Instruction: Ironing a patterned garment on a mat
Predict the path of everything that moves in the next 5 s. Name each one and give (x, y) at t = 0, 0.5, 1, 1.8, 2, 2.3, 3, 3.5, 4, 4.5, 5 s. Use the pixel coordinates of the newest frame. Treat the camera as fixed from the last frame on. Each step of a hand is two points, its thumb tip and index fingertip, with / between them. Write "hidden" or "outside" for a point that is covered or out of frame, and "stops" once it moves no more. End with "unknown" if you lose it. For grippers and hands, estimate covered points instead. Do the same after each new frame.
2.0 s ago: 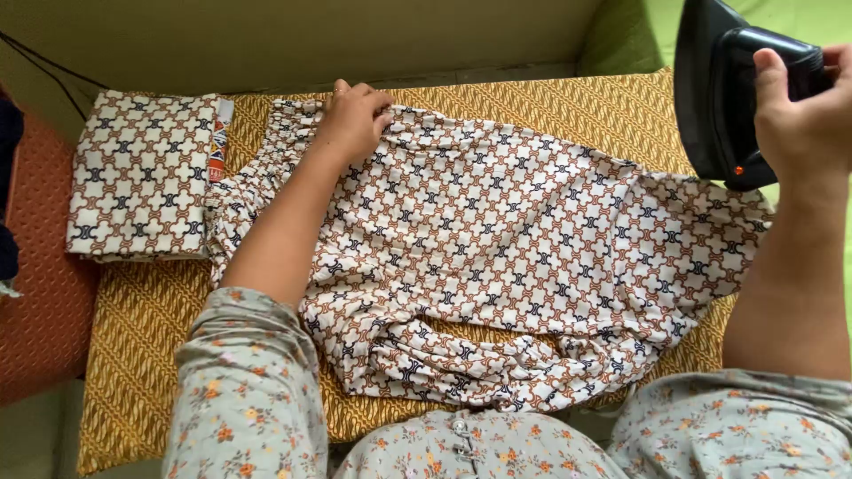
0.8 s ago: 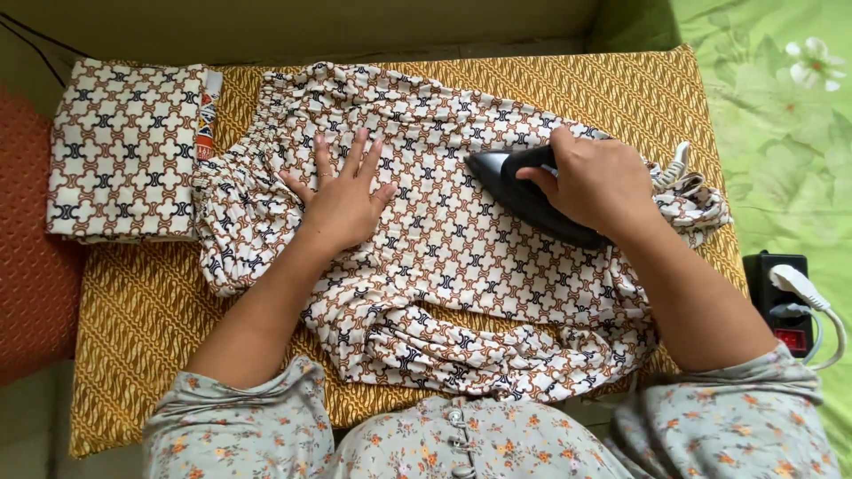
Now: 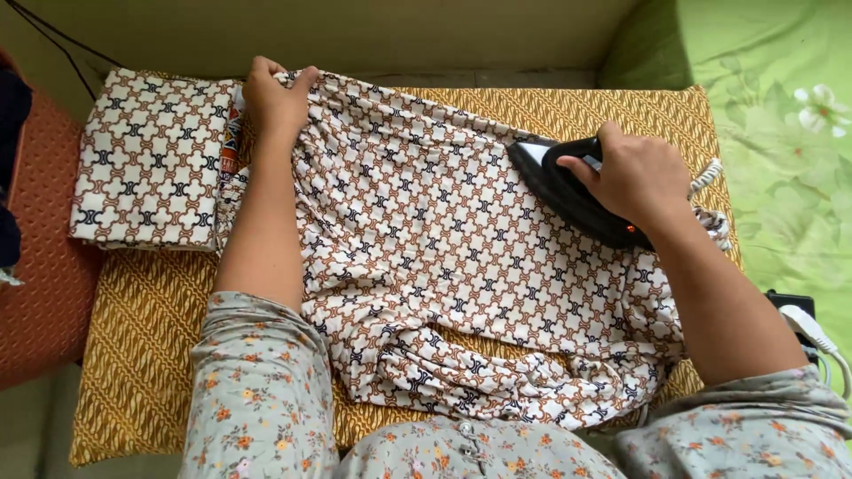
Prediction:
black clothes iron: (586, 190) (468, 153) (377, 123) (545, 172) (486, 157) (392, 133) (493, 158) (531, 196) (385, 185) (420, 198) (513, 242)
white and brown patterned trousers: (446, 246) (431, 256) (410, 256) (422, 254) (424, 255) (413, 257) (421, 258) (435, 256) (413, 267) stops
left hand: (313, 73)/(284, 79) (310, 90)/(282, 97) (287, 93)/(280, 90) (280, 87)/(271, 84) (277, 87)/(269, 86) (280, 87)/(272, 85) (301, 103)/(275, 103) (287, 130)/(259, 131) (273, 137)/(253, 135) (269, 137)/(250, 132) (243, 134)/(234, 117)
right hand: (563, 162)/(611, 155) (438, 129)/(482, 112) (330, 96)/(363, 69) (517, 151)/(560, 141) (452, 136)/(498, 118) (347, 115)/(389, 99) (462, 137)/(504, 123) (509, 183)/(547, 165) (340, 165)/(382, 156) (381, 182)/(422, 166) (486, 229)/(530, 211)

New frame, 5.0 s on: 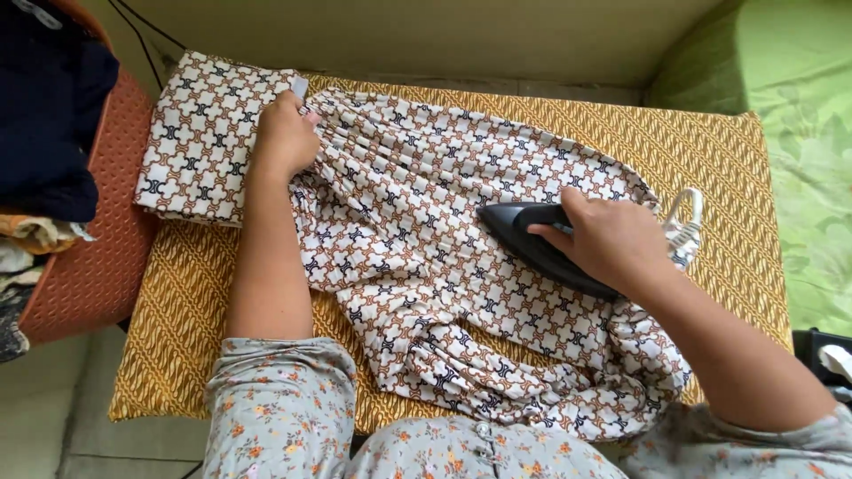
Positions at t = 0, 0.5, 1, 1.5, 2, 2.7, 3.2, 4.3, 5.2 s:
black clothes iron: (556, 243) (427, 197) (425, 194) (547, 260) (437, 234) (437, 237) (551, 290) (386, 214) (399, 220)
white and brown patterned trousers: (453, 259) (450, 269) (436, 262) (438, 255) (442, 269) (436, 277) (441, 249) (451, 275) (453, 267)
left hand: (303, 119)/(295, 103) (324, 123)/(312, 111) (325, 151)/(292, 134) (308, 136)/(289, 113) (306, 140)/(291, 129) (305, 144)/(289, 133) (412, 353)/(423, 319) (382, 342)/(389, 344) (381, 349)/(383, 353)
right hand: (531, 229)/(576, 215) (392, 184)/(432, 171) (384, 175)/(424, 163) (525, 239)/(570, 235) (400, 217)/(443, 209) (401, 219)/(444, 208) (529, 277)/(574, 268) (349, 178)/(382, 174) (376, 188)/(400, 191)

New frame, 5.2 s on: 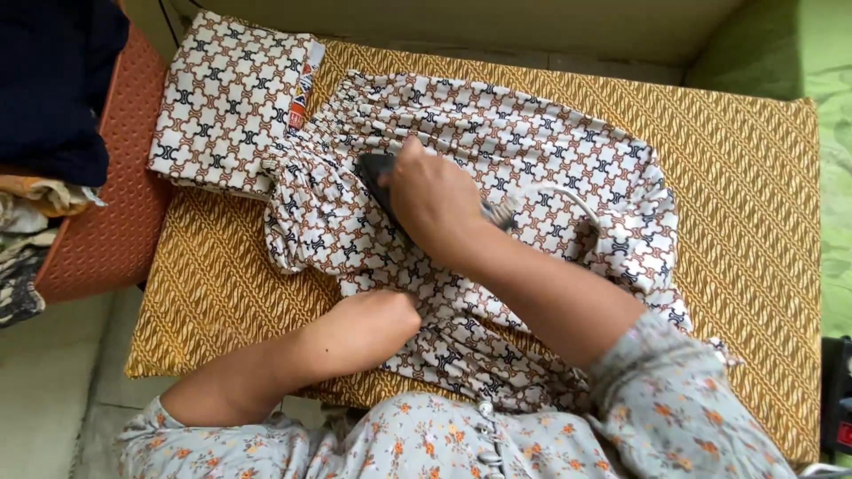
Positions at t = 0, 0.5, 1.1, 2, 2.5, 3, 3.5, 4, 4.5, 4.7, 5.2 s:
black clothes iron: (413, 202) (488, 247) (537, 216) (432, 214) (423, 190) (526, 231) (403, 156) (431, 176) (605, 250) (641, 251) outside
white and brown patterned trousers: (466, 253) (453, 245) (457, 243) (456, 253) (455, 259) (463, 243) (454, 250) (454, 250) (480, 244) (480, 244) (508, 251)
left hand: (389, 331)/(391, 335) (389, 321)/(391, 322) (391, 325)/(395, 326) (387, 327)/(391, 330) (353, 249)/(383, 256) (348, 95)/(327, 90) (345, 69)/(328, 67) (344, 112)/(325, 79) (479, 216)/(451, 158) stops
right hand: (391, 168)/(415, 171) (473, 229)/(489, 223) (499, 174)/(540, 187) (403, 187)/(441, 186) (416, 160)/(435, 158) (507, 206)/(558, 211) (380, 125)/(422, 123) (430, 132)/(450, 136) (559, 200)/(610, 208) (585, 196)/(629, 215) outside

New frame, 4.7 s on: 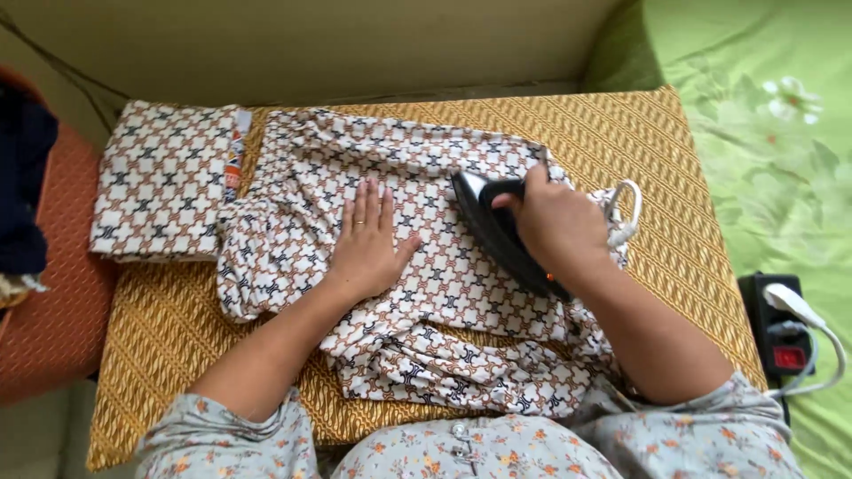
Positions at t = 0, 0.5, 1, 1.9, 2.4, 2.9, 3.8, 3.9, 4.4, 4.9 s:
black clothes iron: (516, 230) (767, 151) (719, 144) (703, 136) stops
white and brown patterned trousers: (426, 259) (450, 260) (450, 264) (442, 261) (440, 260) (349, 258) (321, 265) (306, 230) (381, 192) (407, 239)
left hand: (417, 234)/(382, 186) (418, 233)/(383, 187) (418, 235)/(382, 188) (318, 186)/(257, 149) (298, 177)/(297, 169) (117, 132)/(112, 101) (91, 89)/(107, 59) (77, 65)/(108, 45) (168, 259)/(188, 230) (186, 311)/(228, 281)
right hand: (496, 195)/(540, 204) (725, 114)/(793, 114) (681, 119)/(727, 114) (610, 246)/(630, 209) (661, 305)/(649, 296) (571, 371)/(556, 303) (520, 294)/(484, 270) (563, 225)/(549, 188) (728, 160)/(742, 164) (641, 288)/(642, 260)

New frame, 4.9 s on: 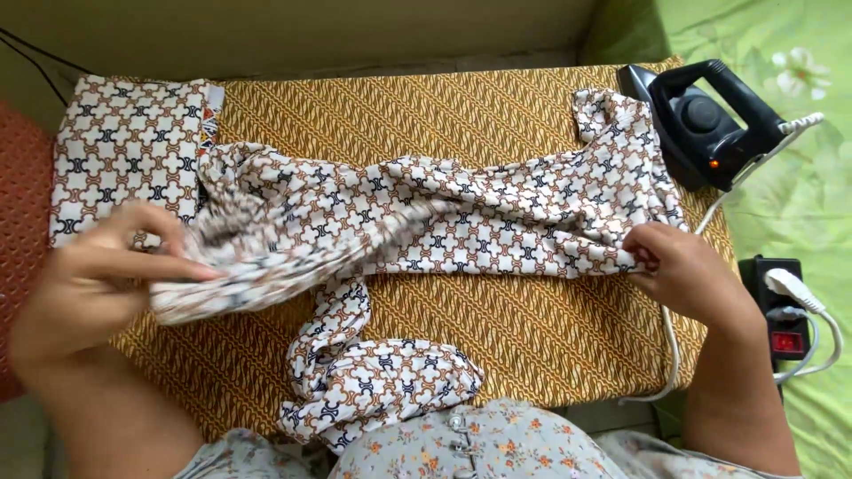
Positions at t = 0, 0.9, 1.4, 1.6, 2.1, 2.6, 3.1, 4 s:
white and brown patterned trousers: (393, 226) (474, 214) (504, 163) (480, 217) (423, 223) (421, 217) (355, 210) (364, 239)
left hand: (154, 304)/(200, 272) (371, 318)/(311, 220) (278, 77)/(244, 49) outside (274, 125)/(268, 119) (340, 265)/(340, 238) (211, 268)/(205, 236) (363, 318)/(366, 316)
right hand: (630, 277)/(633, 250) (673, 151)/(662, 117) unknown

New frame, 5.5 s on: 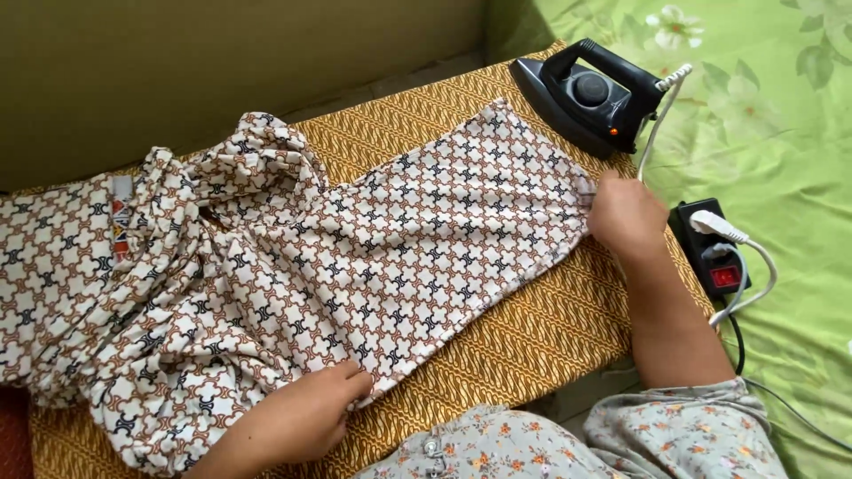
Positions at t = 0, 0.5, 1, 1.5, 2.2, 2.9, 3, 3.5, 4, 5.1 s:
black clothes iron: (590, 97) (590, 97) (590, 97) (590, 97) (580, 80) (464, 221) (469, 200) (465, 151) (502, 232) (530, 239)
white and brown patterned trousers: (306, 279) (299, 279) (284, 275) stops
left hand: (342, 420)/(364, 395) (365, 332)/(356, 301) (384, 347)/(352, 277) (406, 375)/(378, 295) (403, 376)/(382, 297) (403, 372)/(368, 298) stops
right hand: (604, 205)/(610, 192) (499, 125)/(486, 115) (462, 140)/(464, 116) (501, 184)/(508, 137) (570, 45)/(608, 37) (440, 214)/(467, 190) (445, 185)/(473, 166) (440, 126)/(472, 114) (478, 211)/(514, 199) (508, 212)/(548, 206)

